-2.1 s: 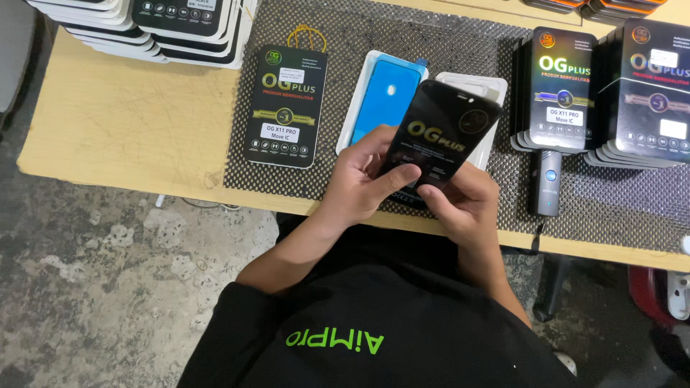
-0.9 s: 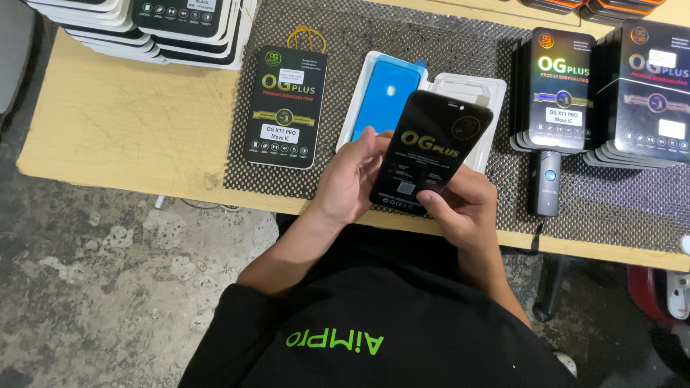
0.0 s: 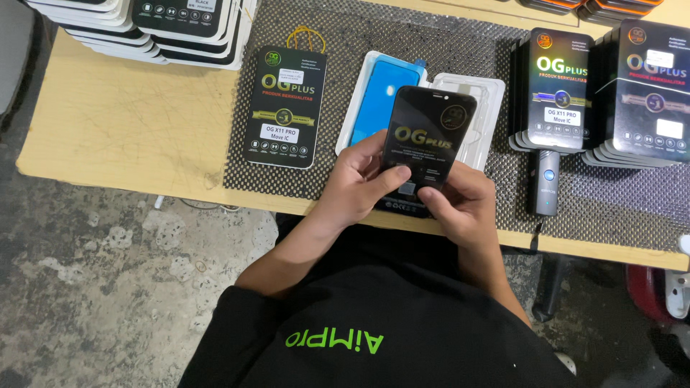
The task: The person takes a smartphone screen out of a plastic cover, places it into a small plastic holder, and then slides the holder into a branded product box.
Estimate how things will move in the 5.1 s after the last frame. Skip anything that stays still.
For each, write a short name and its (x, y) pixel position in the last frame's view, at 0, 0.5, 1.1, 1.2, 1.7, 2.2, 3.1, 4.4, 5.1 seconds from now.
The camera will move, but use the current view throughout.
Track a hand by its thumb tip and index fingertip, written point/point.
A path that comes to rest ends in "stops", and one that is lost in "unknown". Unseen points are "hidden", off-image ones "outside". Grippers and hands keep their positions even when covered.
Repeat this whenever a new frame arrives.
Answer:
black smartphone screen: (422, 151) (429, 186) (423, 181) (423, 183) (424, 181) (422, 177) (422, 175) (412, 179) (412, 181)
left hand: (411, 173)/(416, 142) (418, 196)/(425, 185) (420, 180)/(423, 174) (419, 180)/(421, 174) (418, 178)/(418, 175) (415, 175)/(415, 176) (409, 173)/(412, 167) (404, 150)/(412, 159) (405, 151)/(420, 149)
right hand: (417, 186)/(419, 180) (491, 141)/(494, 137) (470, 143)/(479, 146) (473, 139)/(480, 142) (432, 213)/(427, 178) (481, 173)/(493, 143) (460, 177)/(456, 153) (437, 196)/(447, 148) (430, 198)/(442, 145)

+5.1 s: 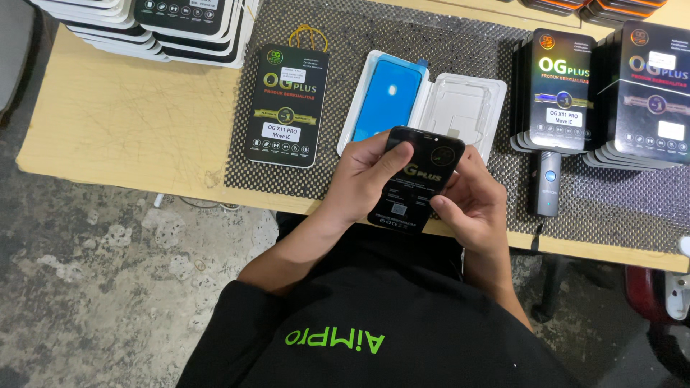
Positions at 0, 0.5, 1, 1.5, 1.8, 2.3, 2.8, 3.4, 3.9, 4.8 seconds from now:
black smartphone screen: (414, 180) (417, 181) (409, 187) (410, 188) (411, 188) (402, 188) (402, 190) (406, 191) (424, 179) (440, 176)
left hand: (408, 149)/(422, 148) (388, 139)/(425, 130) (414, 157)/(410, 166) (395, 146)/(412, 160) (394, 145)/(420, 139) (411, 150)/(416, 137) (381, 124)/(416, 138) (386, 148)/(405, 141) (399, 171)/(415, 145) (416, 189)/(414, 195)
right hand: (432, 198)/(444, 144) (439, 195)/(448, 145) (434, 200)/(439, 152) (430, 204)/(435, 153) (432, 199)/(435, 149) (423, 200)/(424, 154) (426, 202)/(428, 157) (430, 203)/(429, 158) (441, 197)/(453, 141) (509, 148)/(462, 128)

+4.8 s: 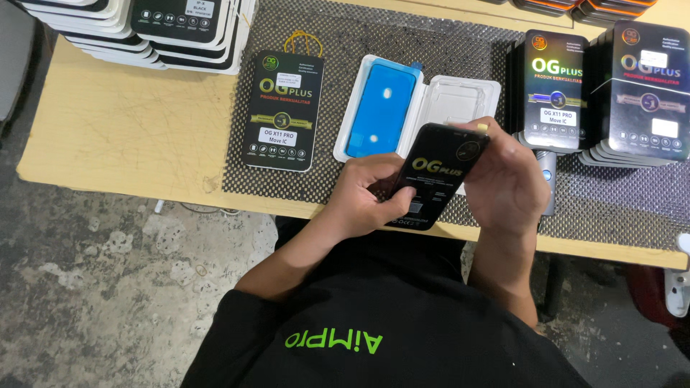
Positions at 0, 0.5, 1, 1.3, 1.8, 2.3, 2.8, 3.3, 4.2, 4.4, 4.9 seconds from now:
black smartphone screen: (434, 176) (435, 175) (423, 142) (431, 137) (426, 137) (427, 140) (437, 107) (433, 100) (432, 157) stops
left hand: (411, 189)/(410, 195) (413, 187)/(414, 189) (405, 159)/(413, 153) (407, 159)/(413, 154) (405, 157)/(411, 153) (401, 159)/(408, 153) (421, 144)/(390, 109) (437, 151)/(431, 90) (411, 160)/(430, 133) (413, 154)/(431, 141) (401, 149)/(418, 144)
right hand: (502, 146)/(455, 128) (491, 144)/(451, 138) (447, 174)/(432, 128) (445, 153)/(443, 124) (459, 155)/(448, 118) (468, 146)/(449, 104) (453, 164)/(469, 130) (418, 167)/(427, 149) (447, 165)/(454, 134) (444, 166)/(451, 136) (442, 166)/(450, 140)

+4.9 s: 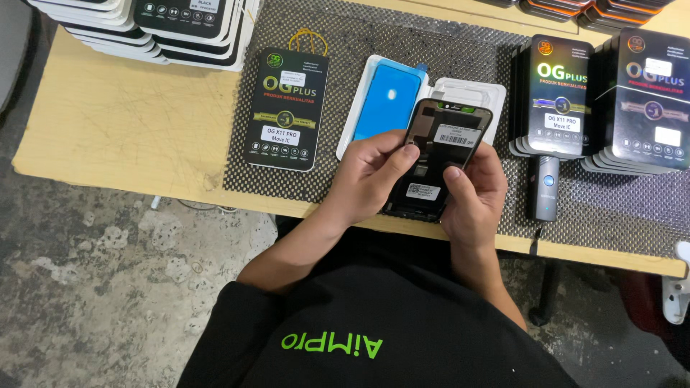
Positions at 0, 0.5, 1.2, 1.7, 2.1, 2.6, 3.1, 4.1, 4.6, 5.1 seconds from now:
black smartphone screen: (436, 161) (445, 164) (444, 165) (447, 164) (446, 164) (445, 166) (444, 167) (442, 163) (449, 161) (448, 161)
left hand: (407, 151)/(425, 147) (422, 156)/(443, 148) (417, 157)/(439, 156) (416, 163)/(440, 160) (421, 173)/(436, 152) (427, 169)/(439, 152) (420, 163)/(435, 155) (442, 171)/(424, 113) (413, 153)/(417, 115) (419, 156)/(414, 113)
right hand: (448, 169)/(457, 144) (457, 172)/(464, 147) (458, 174)/(464, 149) (462, 172)/(467, 147) (458, 173)/(464, 147) (458, 177)/(466, 150) (457, 177)/(464, 152) (451, 175)/(461, 152) (460, 172)/(467, 146) (464, 171)/(469, 143)

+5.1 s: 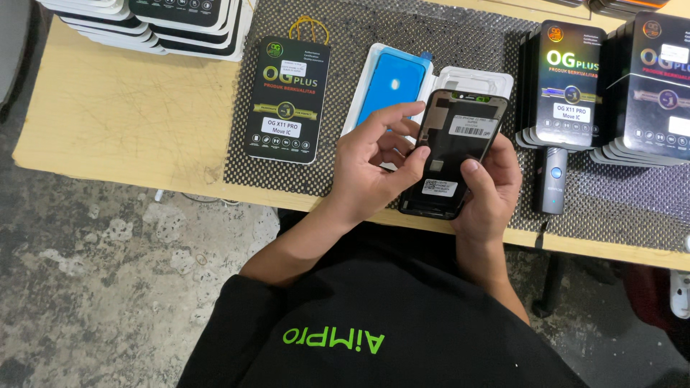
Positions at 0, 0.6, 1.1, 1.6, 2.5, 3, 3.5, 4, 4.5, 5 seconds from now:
left hand: (422, 149)/(418, 104) (414, 144)/(413, 101) (419, 154)/(422, 103) (416, 156)/(423, 111) (408, 153)/(427, 112) (427, 159)/(421, 114) (422, 153)/(419, 118) (423, 155)/(419, 122) (442, 190)/(443, 131) (444, 182)/(442, 126)
right hand: (468, 163)/(475, 135) (462, 169)/(471, 137) (473, 166)/(475, 135) (472, 166)/(471, 133) (471, 165)/(469, 134) (469, 166)/(472, 136) (463, 169)/(469, 139) (464, 170)/(470, 140) (473, 168)/(488, 130) (572, 192)/(594, 168)

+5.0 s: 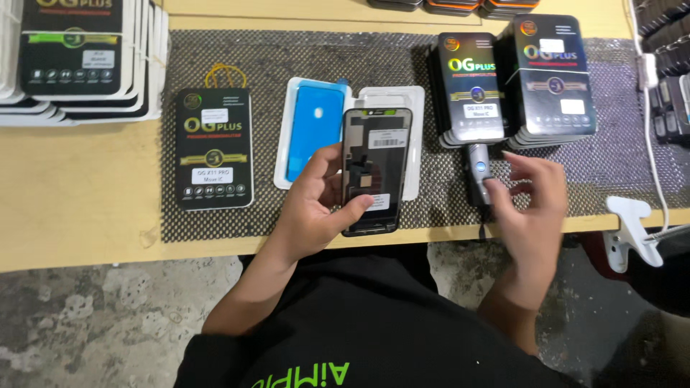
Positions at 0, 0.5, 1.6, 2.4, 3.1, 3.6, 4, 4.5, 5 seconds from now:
black smartphone screen: (375, 170) (372, 169) (369, 168) (370, 168) (367, 165) (361, 162) (352, 149) (353, 133) (405, 119)
gray handheld barcode scanner: (480, 175) (484, 180) (474, 238) (490, 219) (483, 182) (481, 188) (466, 196) stops
left hand: (369, 197)/(357, 145) (368, 196)/(355, 148) (363, 198)/(352, 150) (362, 197)/(351, 148) (361, 193)/(349, 143) (354, 188)/(342, 138) (348, 181)/(334, 127) (362, 198)/(344, 128) (355, 177)/(343, 131)
right hand: (491, 180)/(504, 156) (484, 190)/(482, 170) (458, 232)/(509, 233) (473, 218)/(510, 209) (478, 193)/(474, 173) (470, 211)/(468, 185) (404, 213)/(410, 177) (360, 193)/(371, 151) (438, 164)/(431, 132)

